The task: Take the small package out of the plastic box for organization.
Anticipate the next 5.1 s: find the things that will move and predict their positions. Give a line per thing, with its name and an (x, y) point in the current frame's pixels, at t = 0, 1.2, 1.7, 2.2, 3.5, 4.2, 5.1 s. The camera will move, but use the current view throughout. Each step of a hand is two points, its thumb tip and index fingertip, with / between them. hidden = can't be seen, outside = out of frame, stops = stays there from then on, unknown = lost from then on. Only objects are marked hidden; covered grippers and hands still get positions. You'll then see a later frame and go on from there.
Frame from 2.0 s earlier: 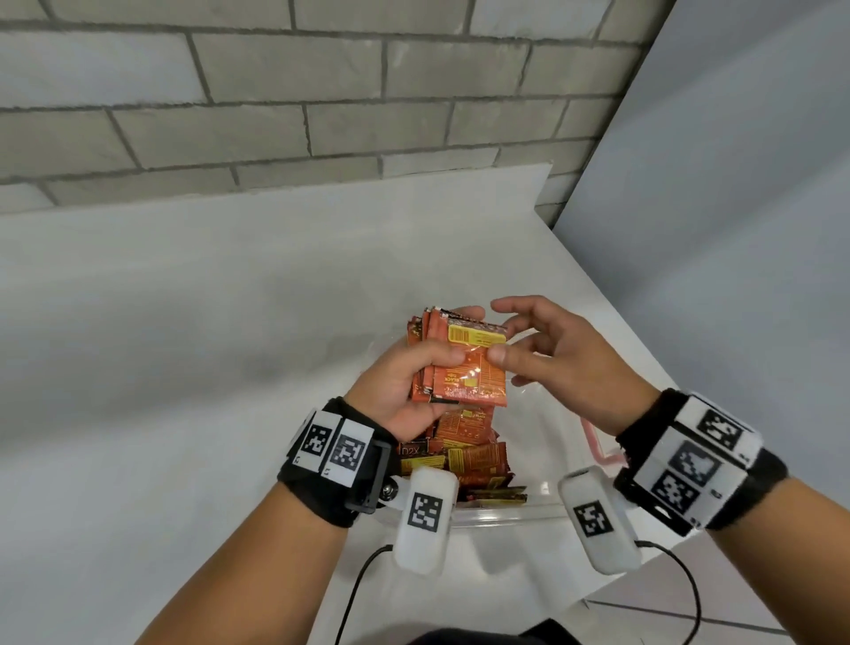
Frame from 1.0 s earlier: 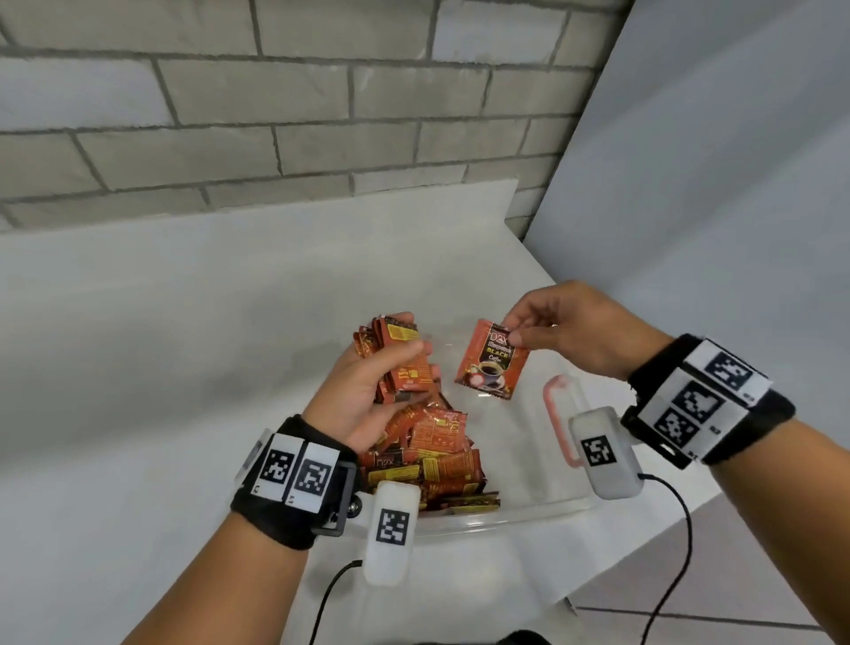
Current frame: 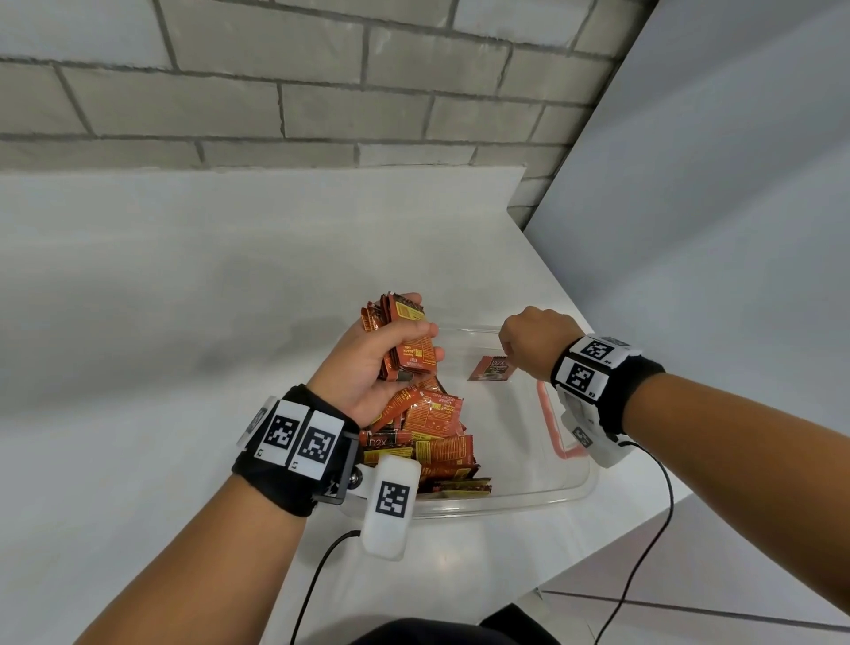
stack of orange coffee sachets: (402, 335) (436, 355) (440, 354) (418, 349) (429, 355) (433, 355) (410, 344)
orange coffee sachet: hidden (482, 345) (498, 347) (493, 364) (499, 365) hidden hidden
orange coffee sachet: hidden hidden hidden hidden (448, 358) (470, 359) (490, 367)
left hand: (428, 325)/(431, 303) (451, 319)/(467, 317) (484, 352)/(476, 321) (446, 331)/(443, 313) (461, 351)/(467, 317) (462, 360)/(477, 317) (431, 324)/(437, 327)
right hand: (518, 351)/(517, 351) (495, 358)/(504, 349) (510, 335)/(505, 320) (521, 354)/(518, 358) (478, 314)/(475, 305) (490, 388)/(489, 374) (510, 366)/(507, 359)

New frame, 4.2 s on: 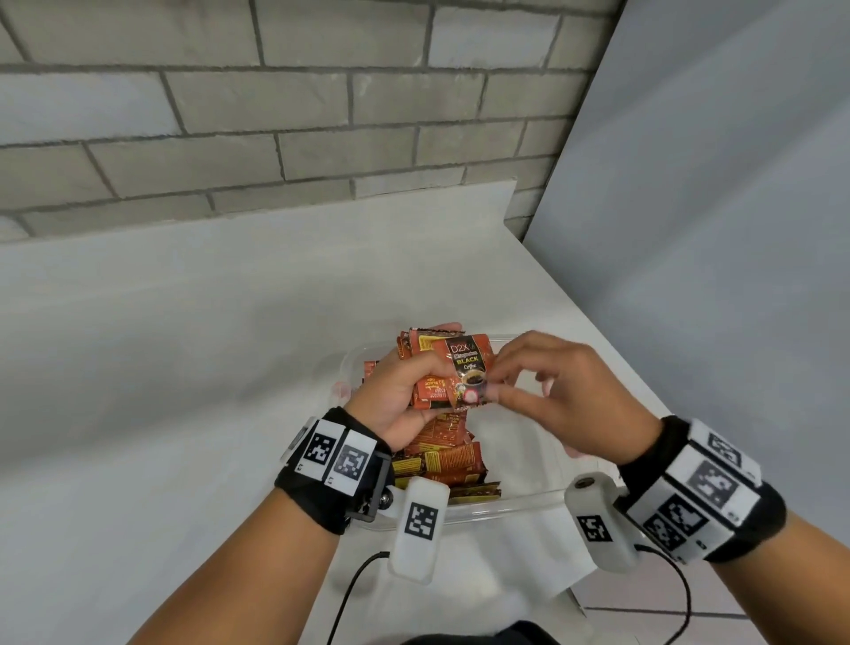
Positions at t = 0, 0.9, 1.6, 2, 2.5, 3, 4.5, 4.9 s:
stack of orange coffee sachets: (430, 367) (409, 359) (405, 358) (405, 358) (438, 371) (444, 366) (414, 356) (426, 362)
orange coffee sachet: (466, 368) (495, 376) (495, 376) (495, 377) (502, 374) (502, 374) (502, 374) hidden
orange coffee sachet: hidden hidden hidden hidden (457, 371) (477, 346) (509, 447) (500, 379)
left hand: (457, 370)/(470, 327) (427, 338)/(433, 341) (421, 339)/(431, 342) (421, 338)/(427, 340) (464, 368)/(475, 345) (474, 328)/(484, 337) (430, 335)/(435, 335) (443, 337)/(450, 334)
right hand: (485, 393)/(484, 381) (513, 372)/(510, 366) (514, 369)/(513, 365) (516, 367)/(519, 360) (482, 363)/(476, 330) (514, 338)/(532, 341) (484, 421)/(478, 412) (505, 361)/(518, 361)

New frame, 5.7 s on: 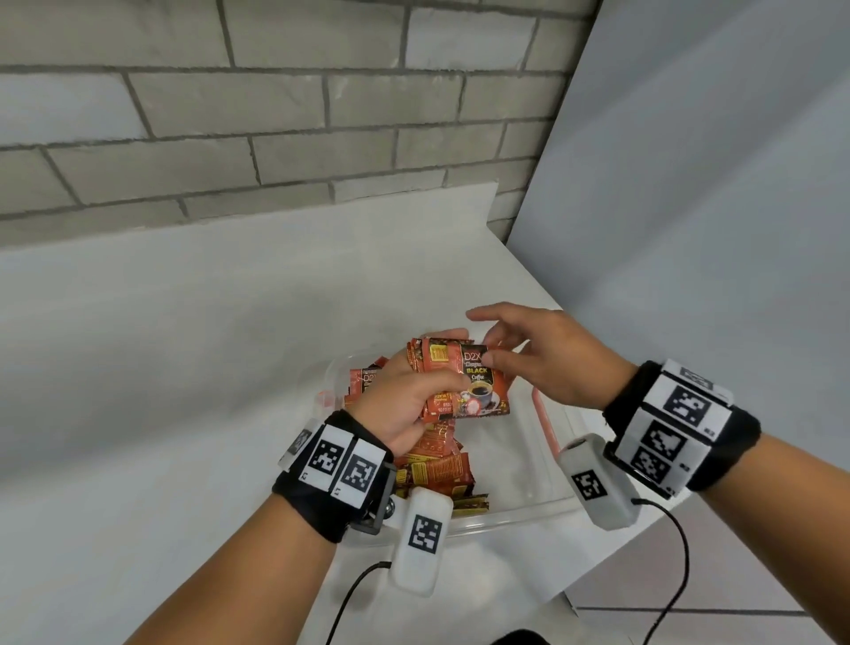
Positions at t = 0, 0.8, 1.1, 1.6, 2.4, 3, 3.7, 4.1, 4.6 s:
stack of orange coffee sachets: (436, 376) (404, 365) (405, 365) (406, 367) (428, 384) (426, 379) (403, 376) (406, 376) (416, 381)
orange coffee sachet: hidden hidden hidden hidden (476, 352) (467, 391) (488, 387) stops
orange coffee sachet: hidden hidden hidden hidden (432, 389) (418, 385) (403, 380) (404, 380) (421, 389)
left hand: (473, 383)/(478, 340) (428, 345)/(426, 332) (429, 346)/(426, 332) (429, 347)/(427, 331) (451, 349)/(465, 347) (466, 383)/(464, 339) (434, 358)/(424, 334) (435, 359)/(425, 336) (429, 362)/(438, 349)
right hand: (480, 353)/(462, 317) (506, 392)/(509, 384) (506, 380)/(513, 376) (504, 369)/(504, 365) (484, 349)/(492, 341) (474, 361)/(456, 325) (511, 382)/(509, 381) (506, 381)/(509, 374) (500, 378)/(509, 368)

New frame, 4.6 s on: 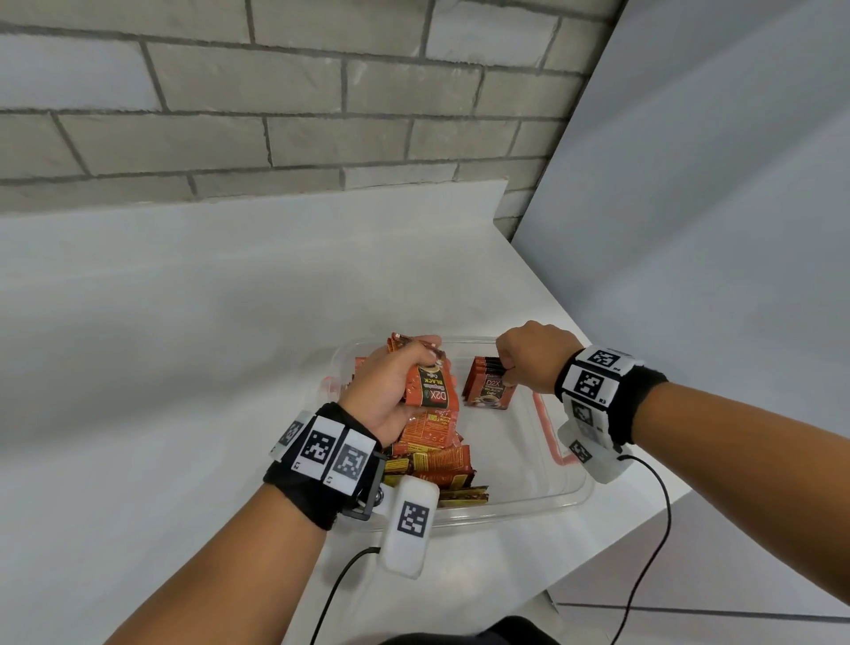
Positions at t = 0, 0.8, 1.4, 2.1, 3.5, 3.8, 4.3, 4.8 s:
orange coffee sachet: (430, 379) (465, 378) (496, 353) (482, 385) (496, 392) (496, 392) hidden hidden
orange coffee sachet: hidden hidden hidden hidden (456, 380) (460, 341) (469, 382) (488, 389)
left hand: (437, 354)/(445, 342) (471, 360)/(467, 332) (445, 342)/(441, 330) (437, 342)/(431, 330) (464, 365)/(465, 346) (443, 328)/(452, 337) (462, 371)/(467, 352) (438, 349)/(435, 344)
right hand: (503, 374)/(512, 364) (475, 390)/(482, 366) (517, 347)/(512, 339) (504, 383)/(488, 391) (456, 361)/(446, 334) (474, 345)/(485, 340) (475, 357)/(461, 332) (509, 397)/(503, 390)

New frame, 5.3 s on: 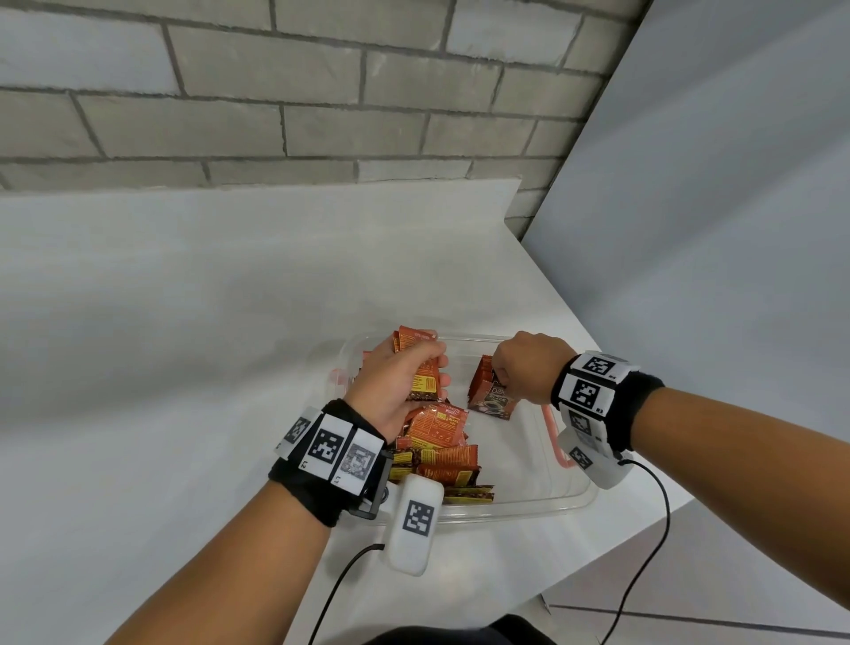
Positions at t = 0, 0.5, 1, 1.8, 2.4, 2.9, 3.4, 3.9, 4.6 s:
stack of orange coffee sachets: (420, 364) (422, 365) (446, 372) (442, 371) (413, 357) (411, 358) (413, 359) (423, 363) hidden
orange coffee sachet: (491, 390) (492, 389) (505, 402) (505, 402) hidden hidden hidden hidden hidden
orange coffee sachet: hidden hidden (462, 374) (480, 351) (501, 377) (491, 394) (491, 392) (495, 393) (516, 413)
left hand: (445, 343)/(443, 337) (444, 339)/(444, 336) (477, 356)/(472, 345) (470, 342)/(473, 331) (426, 335)/(431, 319) (423, 336)/(430, 320) (425, 337)/(432, 321) (424, 346)/(427, 338) (483, 356)/(480, 349)
right hand: (516, 383)/(515, 382) (512, 391)/(518, 379) (475, 371)/(468, 336) (494, 352)/(487, 325) (514, 361)/(513, 359) (515, 396)/(510, 399) (507, 392)/(507, 384) (507, 390)/(521, 374) (515, 386)/(513, 378)

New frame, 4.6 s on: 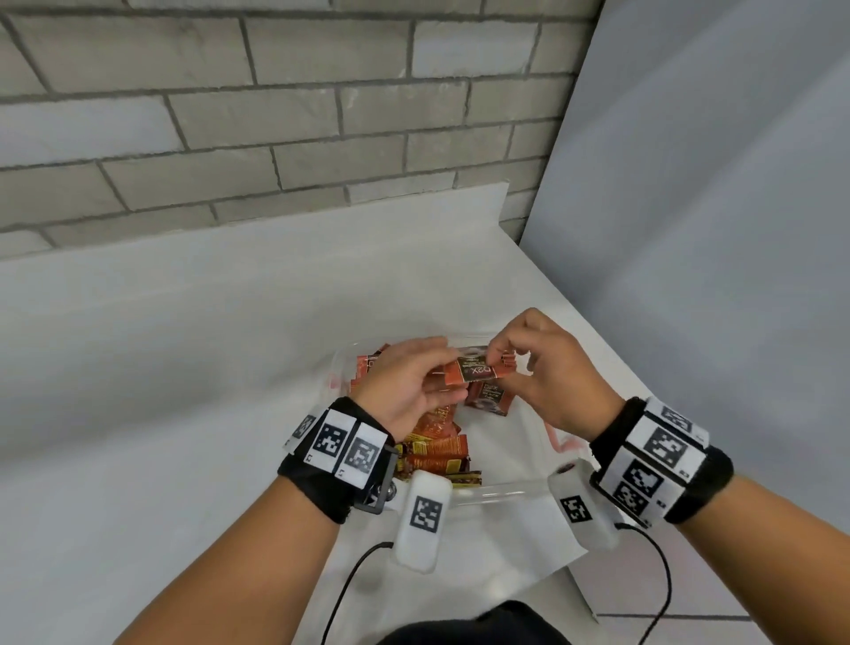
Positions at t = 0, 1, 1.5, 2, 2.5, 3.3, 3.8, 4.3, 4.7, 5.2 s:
orange coffee sachet: (478, 364) (504, 386) (489, 386) (486, 387) (487, 390) hidden hidden hidden (470, 398) (470, 398)
orange coffee sachet: hidden hidden hidden hidden hidden (420, 422) (423, 386) (383, 442) (375, 470) (370, 469)
left hand: (456, 347)/(457, 342) (468, 329)/(455, 349) (467, 327)/(461, 365) (473, 336)/(475, 365) (471, 337)/(465, 367) (341, 391)/(338, 361) (339, 406)/(337, 361) stops
right hand: (489, 373)/(483, 364) (516, 377)/(513, 373) (505, 386)/(505, 382) (500, 379)/(507, 375) (498, 386)/(507, 376) (420, 422)/(424, 391) (422, 378)/(418, 384) (380, 439)/(384, 433) (382, 471)/(357, 422) (372, 470)/(378, 458)

